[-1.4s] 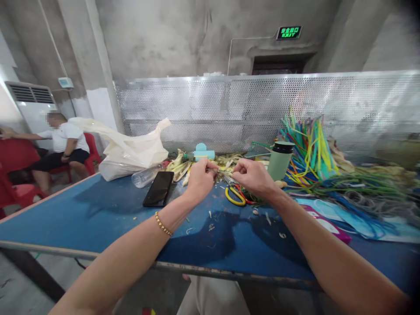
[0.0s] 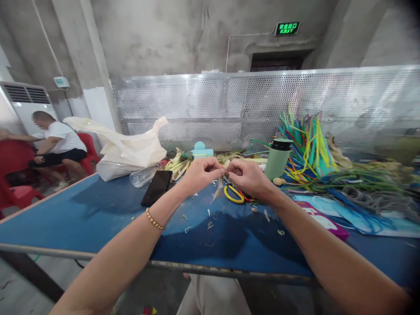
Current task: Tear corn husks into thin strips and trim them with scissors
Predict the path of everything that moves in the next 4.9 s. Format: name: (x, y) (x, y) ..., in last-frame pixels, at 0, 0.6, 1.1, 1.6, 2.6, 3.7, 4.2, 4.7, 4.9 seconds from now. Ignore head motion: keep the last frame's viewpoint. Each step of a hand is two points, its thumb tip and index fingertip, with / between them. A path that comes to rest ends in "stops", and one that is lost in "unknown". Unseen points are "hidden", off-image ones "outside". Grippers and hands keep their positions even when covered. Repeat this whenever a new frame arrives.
left hand: (224, 171)/(220, 177) (219, 169)/(218, 177) (222, 170)/(218, 178) (220, 173)/(218, 170) (214, 176)/(217, 176) (222, 171)/(220, 174) (219, 168)/(218, 172) stops
right hand: (228, 174)/(229, 177) (227, 175)/(228, 178) (221, 177)/(223, 180) (218, 179)/(225, 182) (217, 173)/(227, 181) (224, 161)/(234, 174) (221, 170)/(223, 177) (224, 168)/(223, 170) (220, 172)/(219, 172)

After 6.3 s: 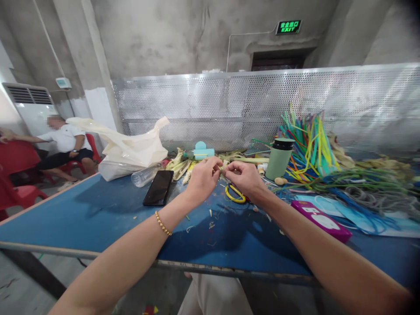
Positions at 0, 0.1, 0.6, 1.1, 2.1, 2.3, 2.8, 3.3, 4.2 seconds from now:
left hand: (218, 172)/(222, 169) (219, 171)/(222, 171) (219, 171)/(218, 177) (217, 170)/(219, 169) (217, 170)/(218, 173) (217, 172)/(220, 173) (216, 172)/(218, 175) (209, 178)/(209, 183) (220, 175)/(221, 178)

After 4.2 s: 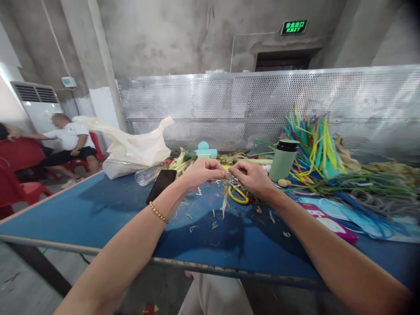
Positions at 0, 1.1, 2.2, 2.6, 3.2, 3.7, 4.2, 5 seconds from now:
right hand: (229, 169)/(236, 178) (230, 161)/(239, 171) (224, 172)/(232, 183) (233, 173)/(226, 172) (234, 171)/(227, 173) (232, 175)/(230, 177) (234, 173)/(229, 172) (233, 174)/(231, 176)

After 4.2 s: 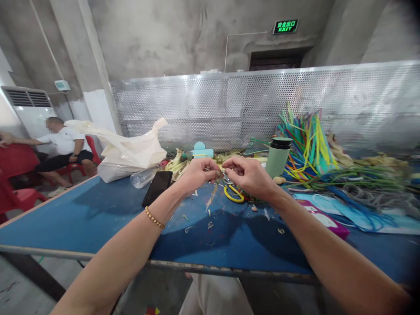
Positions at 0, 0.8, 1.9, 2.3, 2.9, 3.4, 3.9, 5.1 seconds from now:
left hand: (222, 176)/(219, 173) (222, 174)/(219, 170) (216, 173)/(222, 166) (216, 171)/(225, 165) (216, 167)/(222, 163) (213, 169)/(218, 168) (213, 172)/(215, 177) (220, 166)/(217, 174)

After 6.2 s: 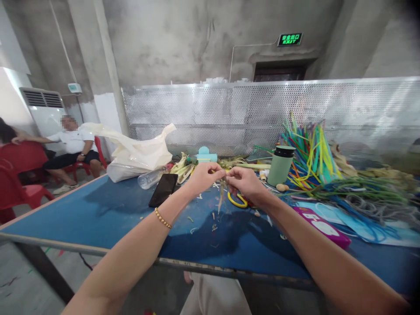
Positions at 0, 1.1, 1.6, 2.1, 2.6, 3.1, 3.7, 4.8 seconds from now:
small pale corn husk piece: (224, 179) (223, 176) (214, 176) (215, 176) (216, 174) (217, 171) (229, 175) (225, 173)
left hand: (225, 174)/(222, 180) (225, 183)/(228, 182) (212, 178)/(221, 176) (211, 175)/(218, 178) unknown
right hand: (222, 180)/(227, 183) (223, 174)/(226, 177) (228, 171)/(230, 175) (222, 181)/(224, 184) (236, 173)/(231, 177) (229, 170)/(228, 175) (225, 176)/(229, 183) (227, 172)/(226, 181)

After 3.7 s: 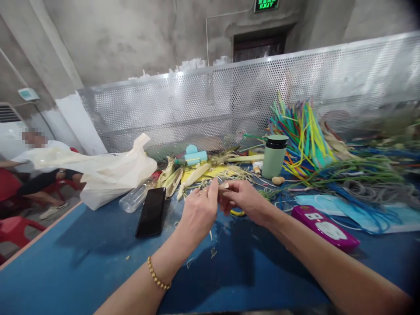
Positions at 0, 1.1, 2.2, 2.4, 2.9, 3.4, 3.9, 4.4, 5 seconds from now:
small pale corn husk piece: (220, 188) (215, 186) (215, 191) (212, 190) (196, 188) (198, 186) (194, 184) (192, 183) (189, 181)
scissors with yellow and red handles: (237, 212) (237, 212) (237, 212) (237, 212) (237, 212) (237, 212) (237, 212) (232, 200) (231, 196)
left hand: (213, 194)/(217, 179) (210, 191)/(215, 181) (216, 197)/(221, 191) (214, 191)/(216, 187) (202, 187)/(202, 186) (202, 188)/(204, 189) (202, 182)/(203, 181) (199, 182)/(201, 181) (196, 178)/(195, 175)
right hand: (215, 194)/(221, 200) (217, 188)/(217, 197) (221, 194)/(222, 198) (221, 192)/(222, 197) (234, 188)/(238, 197) (249, 191)/(248, 193) (223, 195)/(226, 205) (236, 200)/(235, 194) (223, 199)/(225, 189)

